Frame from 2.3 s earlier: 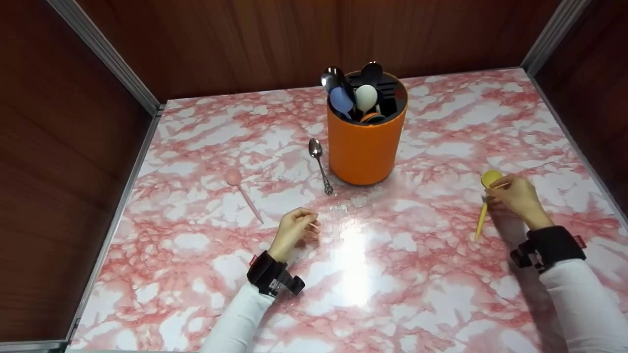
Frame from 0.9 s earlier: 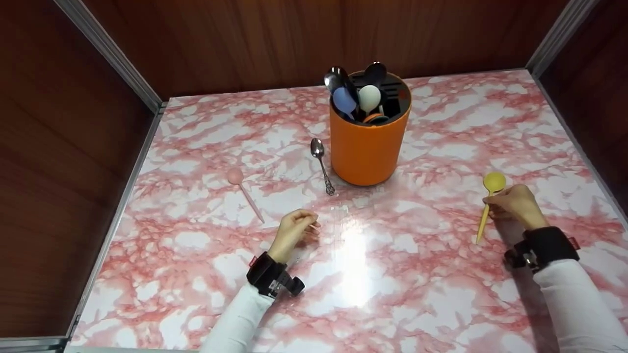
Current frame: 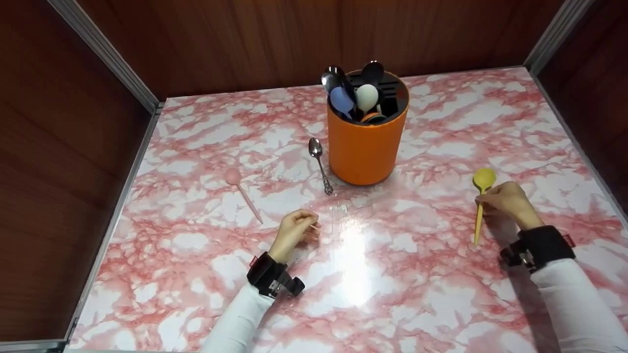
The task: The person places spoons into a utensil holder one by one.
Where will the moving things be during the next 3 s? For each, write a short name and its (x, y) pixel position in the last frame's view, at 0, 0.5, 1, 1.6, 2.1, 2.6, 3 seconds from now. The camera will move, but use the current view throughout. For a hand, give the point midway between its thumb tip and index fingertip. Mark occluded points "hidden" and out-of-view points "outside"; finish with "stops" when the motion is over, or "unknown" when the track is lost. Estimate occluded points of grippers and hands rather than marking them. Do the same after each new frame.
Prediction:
yellow plastic spoon: (481, 204) (479, 185) (470, 159) (454, 128) (437, 96) (421, 72) (408, 55)
right hand: (481, 197) (483, 173) (474, 148) (457, 119) (440, 87) (424, 65) (414, 47)

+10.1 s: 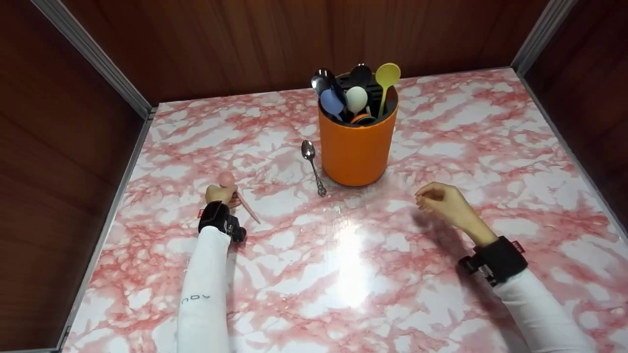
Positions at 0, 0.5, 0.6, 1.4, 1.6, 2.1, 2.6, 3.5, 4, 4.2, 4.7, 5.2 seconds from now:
pink plastic spoon: (240, 198) (240, 198) (241, 196) (272, 187) (280, 190) (296, 190) (311, 194) (333, 195) (337, 197) (340, 196) (354, 180) (368, 146)
left hand: (240, 187) (241, 187) (243, 186) (275, 177) (282, 177) (299, 178) (313, 181) (336, 186) (339, 188) (337, 192) (326, 203) (320, 210)
right hand: (421, 193) (420, 194) (419, 194) (410, 194) (405, 193) (389, 192) (372, 196) (349, 208) (350, 208) (352, 205) (363, 191) (375, 162)

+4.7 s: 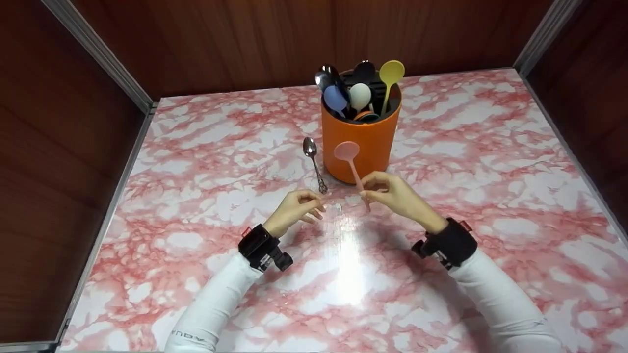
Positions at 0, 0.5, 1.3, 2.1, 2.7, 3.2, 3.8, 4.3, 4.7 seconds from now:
pink plastic spoon: (356, 176) (371, 143) (397, 85) (395, 59) (390, 70) (384, 102) (385, 96) stops
left hand: (327, 200) (321, 207) (314, 216) (317, 219) (319, 220) (318, 220) (321, 218) (322, 212) (322, 206)
right hand: (365, 188) (377, 159) (399, 107) (394, 77) (388, 91) (394, 92) (399, 110) (387, 146) (385, 165)

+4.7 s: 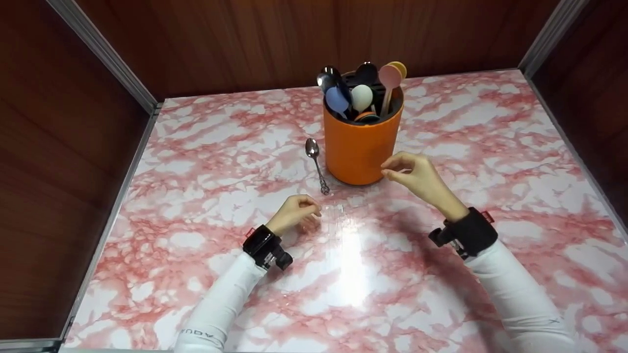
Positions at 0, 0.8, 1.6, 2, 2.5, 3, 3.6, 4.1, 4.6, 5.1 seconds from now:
ornate metal spoon: (318, 166) (318, 166) (318, 166) (318, 166) (318, 166) (317, 167) (314, 174) (314, 176) (320, 188) (336, 189)
left hand: (324, 208) (325, 194) (322, 164) (320, 160) (324, 163) (319, 164) (321, 168) (320, 168) (326, 179) (342, 183)
right hand: (387, 167) (392, 186) (397, 192) (398, 193) (399, 194) (400, 196) (399, 199) (399, 202) (391, 202) (374, 197)

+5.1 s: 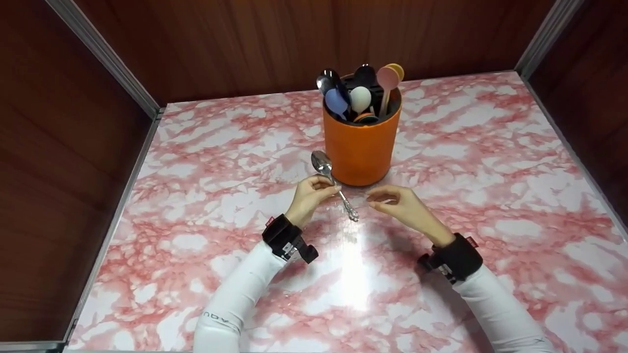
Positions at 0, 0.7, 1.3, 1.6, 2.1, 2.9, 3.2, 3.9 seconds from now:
ornate metal spoon: (336, 186) (345, 191) (351, 195) (358, 189) (390, 139) (394, 67) (390, 71) (386, 81)
left hand: (342, 184) (350, 188) (356, 191) (356, 191) (349, 194) (343, 197) stops
right hand: (374, 197) (364, 199) (361, 202) (366, 197) (393, 152) (399, 76) (396, 80) (391, 92)

